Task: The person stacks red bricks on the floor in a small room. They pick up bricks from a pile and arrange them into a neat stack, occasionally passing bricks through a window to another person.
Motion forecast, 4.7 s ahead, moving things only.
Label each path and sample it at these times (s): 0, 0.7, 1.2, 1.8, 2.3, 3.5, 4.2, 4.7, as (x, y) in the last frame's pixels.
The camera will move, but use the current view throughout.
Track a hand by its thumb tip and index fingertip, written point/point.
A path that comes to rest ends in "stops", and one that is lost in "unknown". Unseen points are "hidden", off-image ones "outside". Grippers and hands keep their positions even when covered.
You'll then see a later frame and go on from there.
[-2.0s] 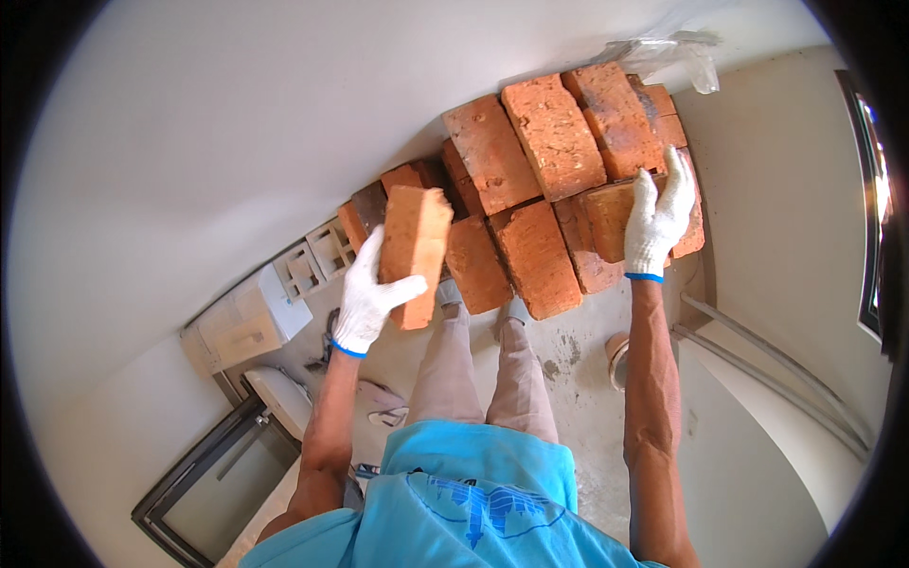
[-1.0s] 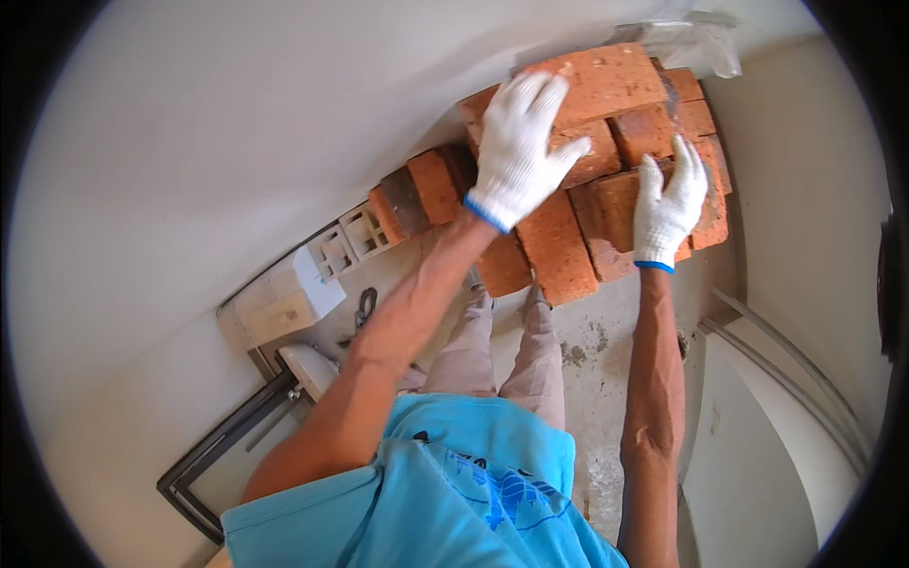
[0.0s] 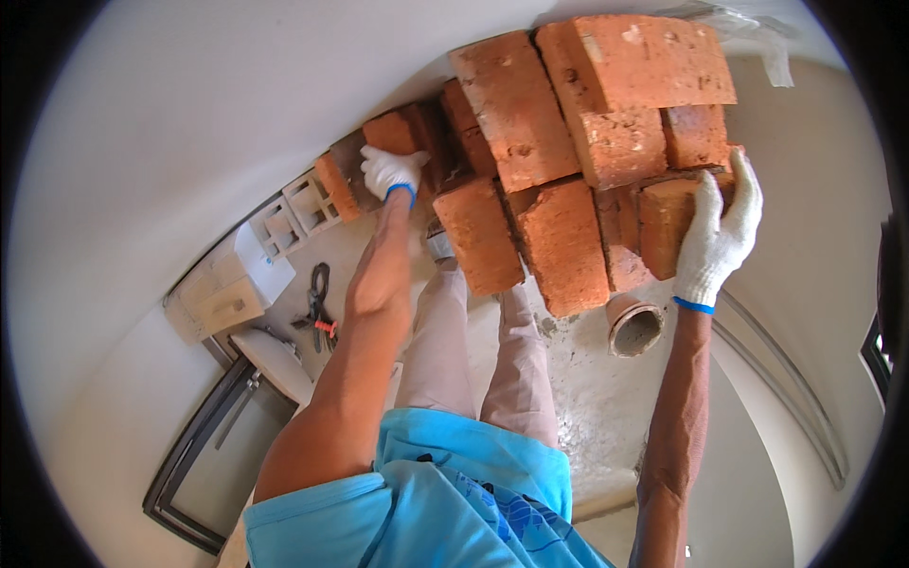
orange-red brick: (396, 139) (515, 310) (730, 84) (681, 58) stops
dark charred brick: (354, 163) (354, 163) (354, 163) (354, 163) (354, 163) (356, 267) (752, 250) (740, 241)
left hand: (425, 158)/(366, 154) (474, 283)/(405, 175) (684, 103)/outside (598, 157)/(574, 93) (384, 215)/(336, 210) (364, 275)/(344, 243) (699, 282)/(746, 174) (707, 261)/(725, 163)
right hand: (708, 177)/(737, 153) (722, 187)/(755, 170) (605, 357)/(624, 343) (693, 249)/(734, 225) (701, 196)/(726, 163) (709, 221)/(739, 185) (593, 354)/(601, 342) (690, 304)/(697, 283)

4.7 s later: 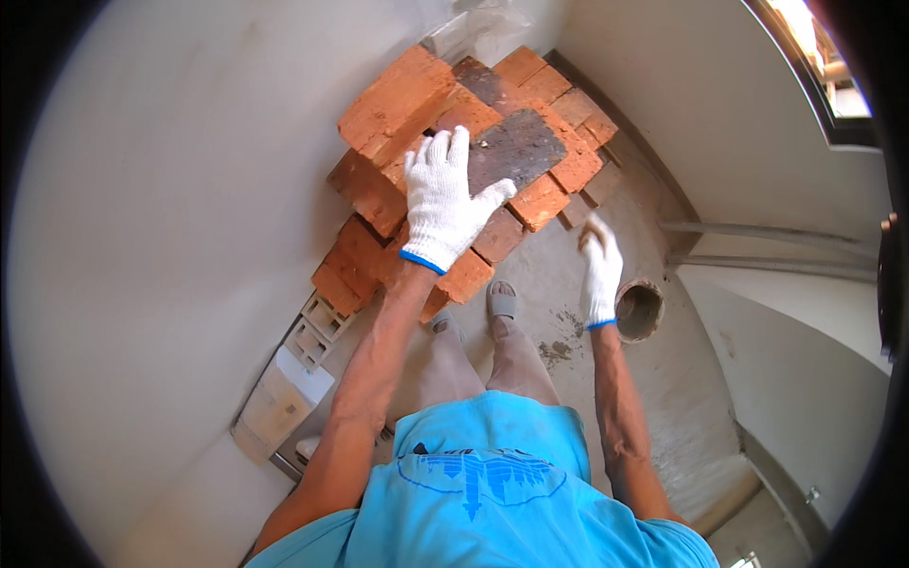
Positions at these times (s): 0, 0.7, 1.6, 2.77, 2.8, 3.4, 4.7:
dark charred brick: (504, 159) (507, 161) (474, 182) stops
smooth orange brick: (363, 246) (363, 246) (363, 246) (356, 250) (355, 253) (341, 244) (367, 196)
left hand: (512, 192)/(458, 129) (520, 199)/(463, 143) (381, 261)/(352, 274) (368, 248)/(346, 260) (365, 251)/(346, 262) (353, 239)/(336, 231) (434, 275)/(417, 287)
right hand: (588, 238)/(589, 220) (554, 130)/(558, 120) (495, 139)/(483, 106) (501, 142)/(488, 111) (500, 142)/(487, 111) (487, 146)/(484, 114) (495, 134)/(488, 113)

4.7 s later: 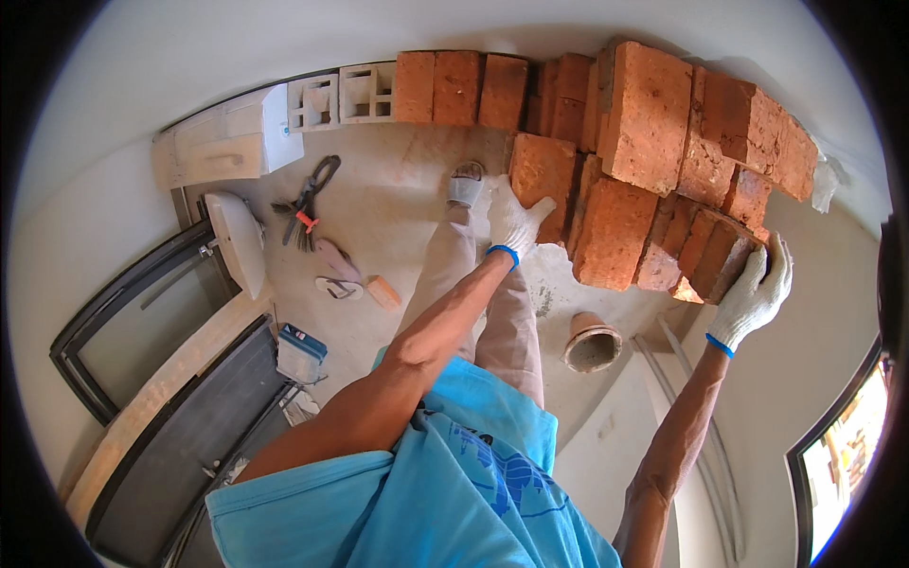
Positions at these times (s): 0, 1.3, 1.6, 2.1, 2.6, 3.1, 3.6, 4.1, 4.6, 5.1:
speckled red brick: (541, 185) (513, 221) (584, 275) (627, 252) (625, 251) (633, 253) stops
left hand: (552, 201)/(515, 181) (510, 230)/(497, 212) (580, 283)/(568, 261) (627, 257)/(595, 248) (617, 241)/(571, 183) (626, 219)/(586, 168) (634, 220)/(589, 169) (522, 194)/(500, 168) (409, 251)/(377, 222) (710, 285)/(767, 231)
right hand: (762, 252)/(774, 235) (755, 243)/(772, 235) (750, 235)/(770, 231) (748, 232)/(770, 228) (749, 234)/(770, 230) (749, 234)/(772, 228) (752, 235)/(772, 227) (759, 267)/(787, 259) (643, 327)/(653, 317) (556, 351)/(557, 346)

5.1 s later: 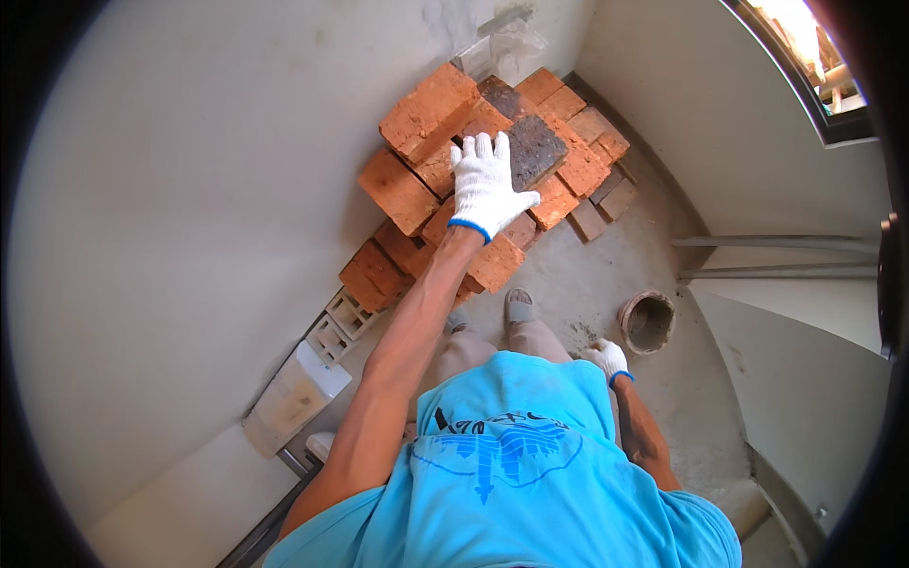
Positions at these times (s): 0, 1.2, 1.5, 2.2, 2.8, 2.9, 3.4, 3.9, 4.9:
dark charred brick: (517, 158) (427, 92) (435, 89) (426, 101) stops
left hand: (531, 197)/(497, 132) (438, 121)/(415, 83) (442, 121)/(419, 81) (422, 403)/(415, 408) (380, 413)/(381, 412) (370, 415)/(371, 414) (376, 409)/(376, 407) (400, 284)/(399, 287) (426, 250)/(431, 250)
right hand: (588, 352)/(591, 348) (592, 367)/(592, 366) (589, 350)/(591, 347) (593, 348)/(594, 345) (517, 336)/(519, 326) (487, 343)/(488, 330) (482, 329)/(486, 317) (488, 291)/(492, 297) (485, 285)/(478, 281)

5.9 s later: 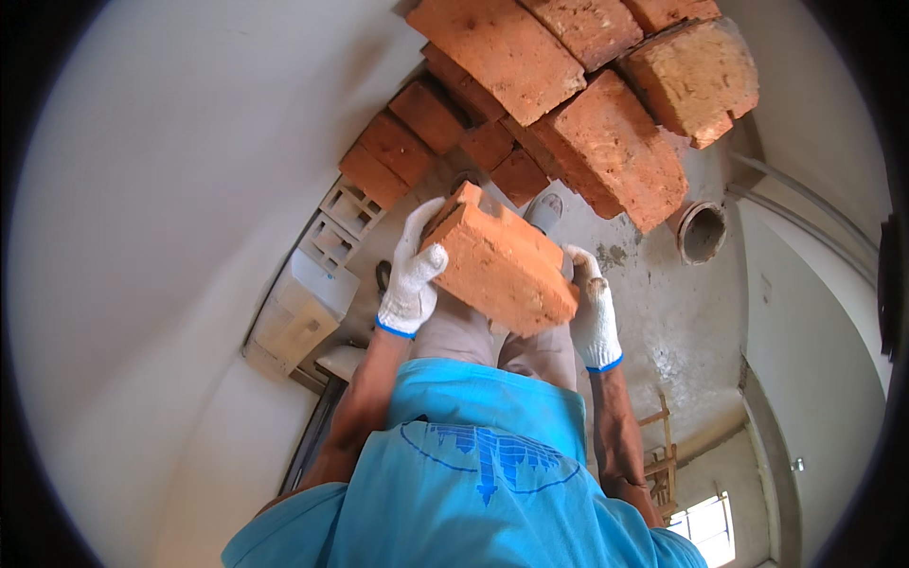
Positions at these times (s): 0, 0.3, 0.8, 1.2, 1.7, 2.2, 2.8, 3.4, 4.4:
pair of orange bricks: (500, 261) (514, 316) (616, 333) (754, 257) (788, 167) (752, 59) outside outside hidden
left hand: (439, 253)/(442, 202) (445, 277)/(443, 210) (606, 215)/(533, 137) (763, 113)/(724, 84) (585, 67)/(543, 36) (609, 80)/(551, 44) (627, 82)/(557, 47) (631, 79)/(562, 47) (496, 190)/(472, 167)
right hand: (575, 281)/(565, 248) (576, 322)/(564, 259) (612, 376)/(616, 221) (749, 309)/(711, 220) (788, 204)/(783, 187) (760, 72)/(741, 59) outside outside (641, 344)/(641, 336)

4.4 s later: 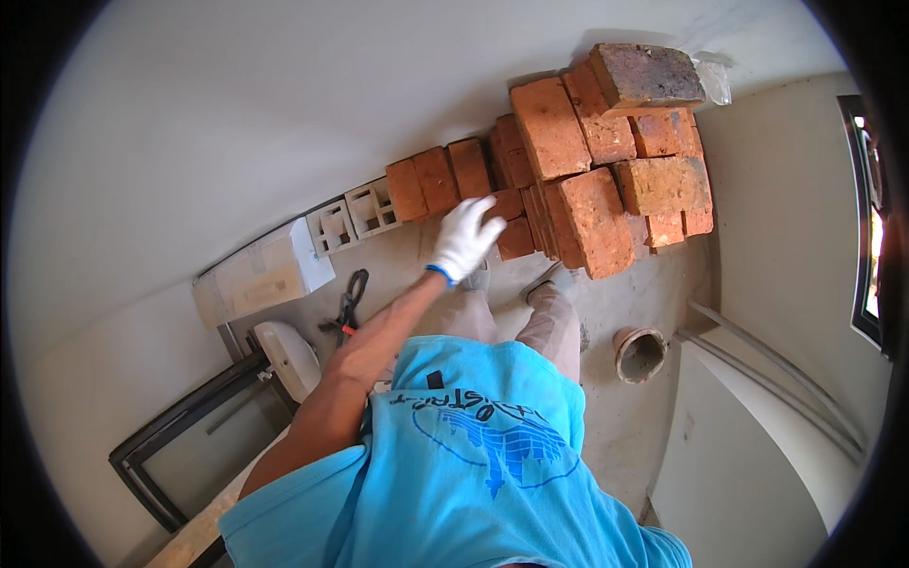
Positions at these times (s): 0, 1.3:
left hand: (499, 222)/(489, 203) (465, 209)/(459, 216)
right hand: (558, 425)/(559, 419) (532, 316)/(530, 313)

